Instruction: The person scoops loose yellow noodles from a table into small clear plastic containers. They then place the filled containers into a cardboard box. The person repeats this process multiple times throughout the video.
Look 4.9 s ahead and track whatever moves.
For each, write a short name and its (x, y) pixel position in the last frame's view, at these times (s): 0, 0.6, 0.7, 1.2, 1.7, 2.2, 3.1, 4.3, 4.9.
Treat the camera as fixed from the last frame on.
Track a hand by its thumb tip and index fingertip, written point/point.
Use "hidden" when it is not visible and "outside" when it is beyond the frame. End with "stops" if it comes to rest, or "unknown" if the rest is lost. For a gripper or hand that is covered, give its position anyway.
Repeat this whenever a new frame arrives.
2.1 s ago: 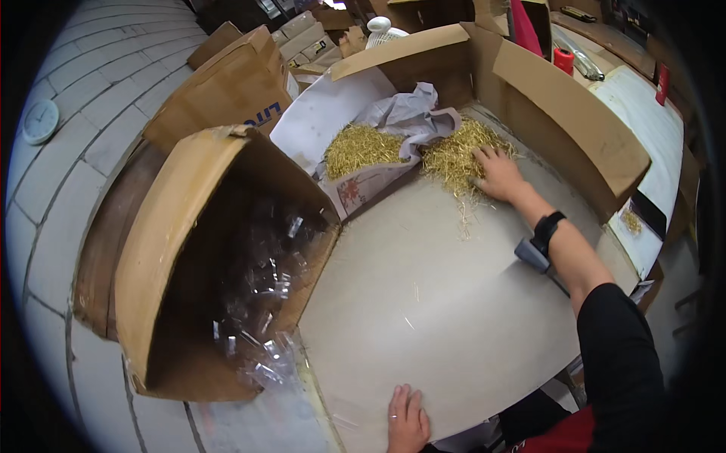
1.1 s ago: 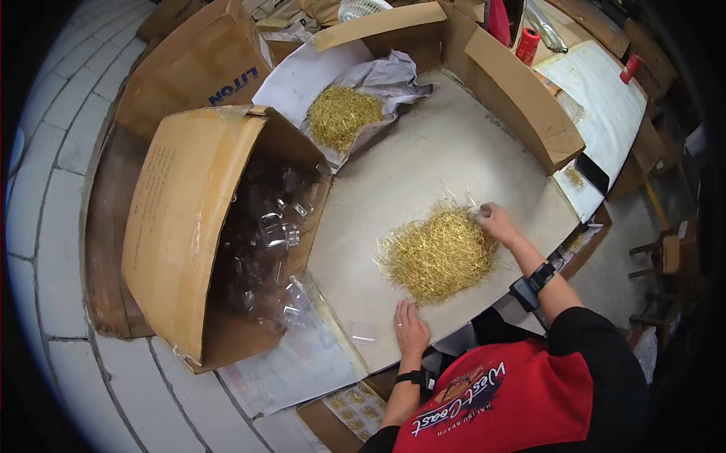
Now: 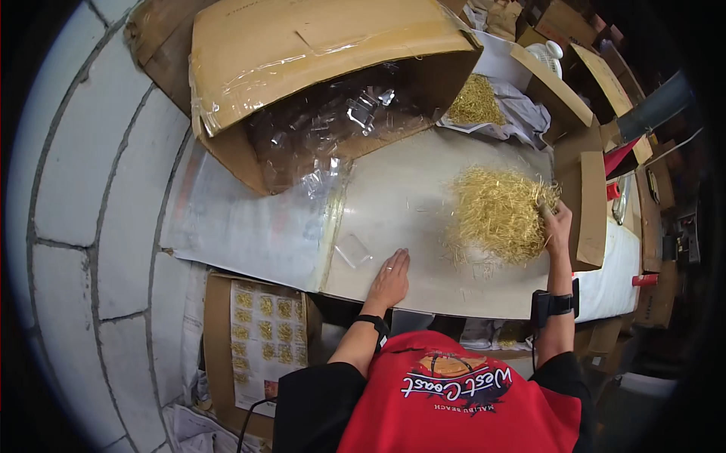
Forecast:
tangled clump of golden noodle-like strands: (501, 213) (522, 184) (519, 185) (522, 182) (521, 189) (520, 192) (511, 179) (516, 177) (551, 159)
right hand: (538, 204)/(542, 201) (545, 166)/(546, 165) (544, 167)/(545, 163) (550, 166)/(550, 174) (551, 170)/(555, 178) (550, 173)/(548, 179) (543, 164)/(545, 171) (548, 162)/(548, 174) (591, 146)/(587, 154)

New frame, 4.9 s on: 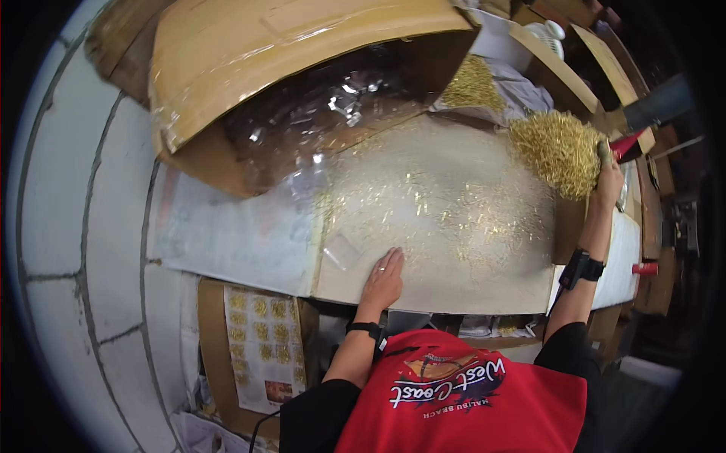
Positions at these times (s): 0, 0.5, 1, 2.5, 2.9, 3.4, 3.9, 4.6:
tangled clump of golden noodle-like strands: (558, 153) (559, 154) (543, 169) (541, 159) stops
small clear plastic container: (340, 251) (340, 251) (340, 251) (363, 293) (357, 315) (364, 330) (388, 331) (388, 332)
left hand: (397, 276)/(402, 256) (391, 279)/(396, 258) (385, 282)/(391, 260) (348, 285)/(346, 280) (348, 303)/(352, 295) (352, 322)/(361, 320) (383, 311)/(393, 313) (385, 317)/(395, 317)
right hand: (602, 142)/(597, 149) (581, 135)/(581, 143) (561, 150)/(570, 161) (375, 292)/(376, 275) (527, 274)/(537, 264) (451, 248)/(475, 233) (421, 271)/(439, 251) (394, 301)/(399, 284)

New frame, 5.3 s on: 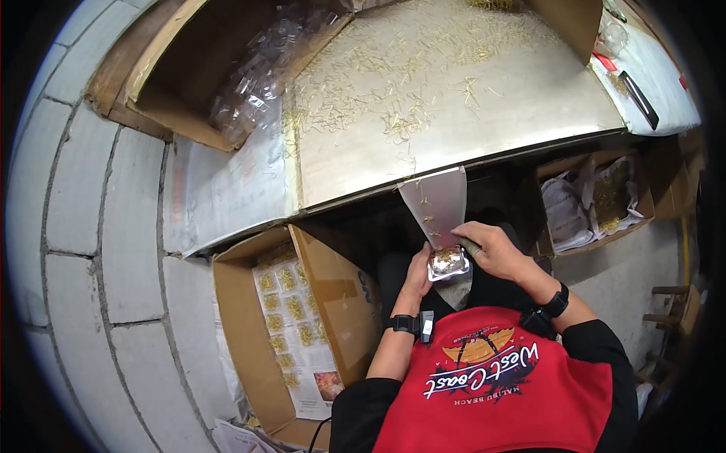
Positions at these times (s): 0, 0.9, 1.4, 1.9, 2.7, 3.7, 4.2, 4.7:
small clear plastic container: (448, 263) (448, 259) (429, 269) (416, 258) (270, 333) hidden hidden hidden
left hand: (426, 241)/(442, 242) (425, 236)/(443, 238) (424, 252)/(433, 248) (401, 242)/(412, 233) (252, 336)/(261, 326) (271, 255)/(270, 252) (259, 165)/(240, 168) (279, 111)/(266, 103)
right hand: (469, 245)/(457, 231) (471, 247)/(459, 233) (450, 280)/(438, 259) (447, 275)/(434, 248) (471, 233)/(452, 212) (455, 216)/(446, 198) (535, 196)/(528, 178) (507, 197)/(499, 181)

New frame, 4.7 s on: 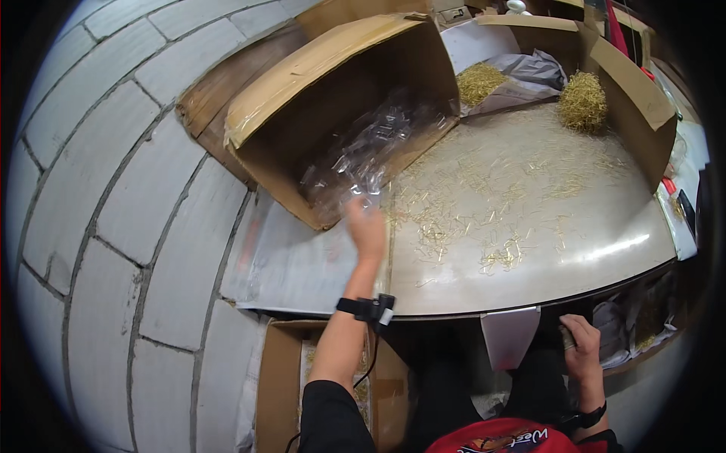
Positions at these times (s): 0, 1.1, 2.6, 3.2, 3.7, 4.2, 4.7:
small clear plastic container: (361, 203) (450, 331) (488, 392) (474, 383) (503, 375) (498, 377) (493, 383)
left hand: (375, 209)/(364, 198) (454, 318)/(456, 307) (488, 380)/(495, 378) (462, 370)/(473, 371) (490, 354)/(503, 357) (485, 354)/(502, 353) (482, 358)/(498, 361)
right hand: (567, 332)/(565, 319) (523, 360)/(528, 332) (490, 381)/(493, 373) (555, 214)/(573, 199) (522, 237)/(520, 220) (510, 338)/(504, 317) (507, 387)/(495, 375)

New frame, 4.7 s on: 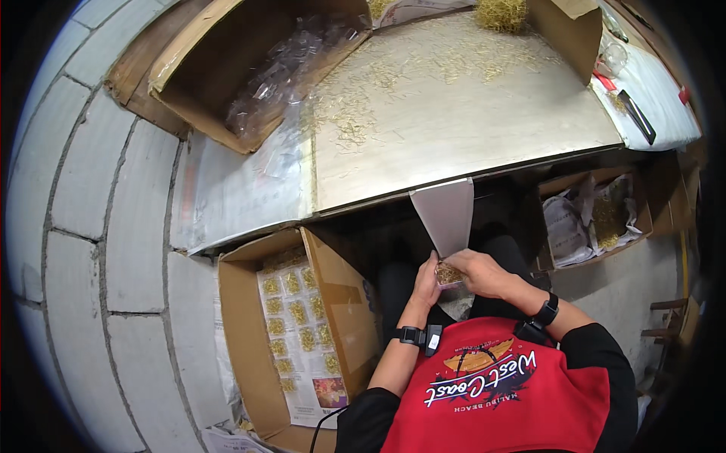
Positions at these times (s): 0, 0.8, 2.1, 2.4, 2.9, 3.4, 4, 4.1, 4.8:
left hand: (432, 251)/(450, 253) (431, 261)/(441, 262) (440, 259)/(456, 264) (432, 250)/(452, 252) (433, 253)/(455, 255) (445, 262)/(456, 259) (449, 263)/(460, 260) (446, 261)/(458, 258) (432, 254)/(441, 246)
right hand: (463, 275)/(447, 263) (370, 153)/(362, 139) (478, 262)/(471, 248) (460, 281)/(448, 262) (475, 253)/(467, 235) (461, 256)/(455, 250) (460, 265)/(456, 259) (465, 264)/(458, 255) (477, 251)/(470, 226)

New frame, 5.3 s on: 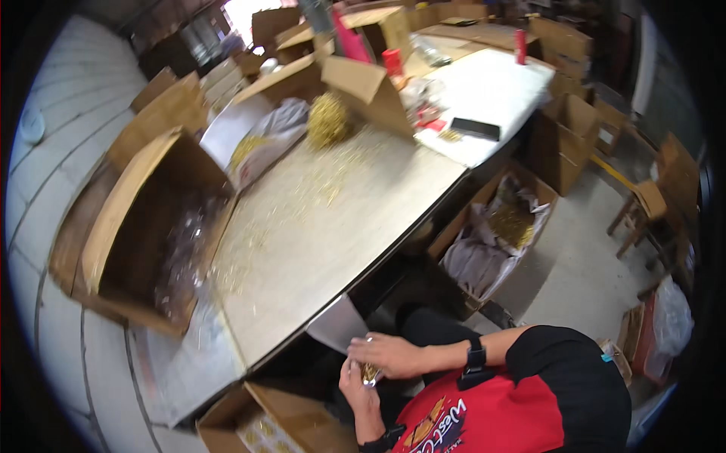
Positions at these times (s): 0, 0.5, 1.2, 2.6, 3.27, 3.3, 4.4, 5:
right hand: (376, 372)/(353, 354) (370, 371)/(351, 352) (373, 341)/(375, 345) (376, 348)/(384, 351) (381, 344)/(389, 346) (381, 342)/(388, 344) (386, 363)/(378, 359) (387, 359)/(381, 355)

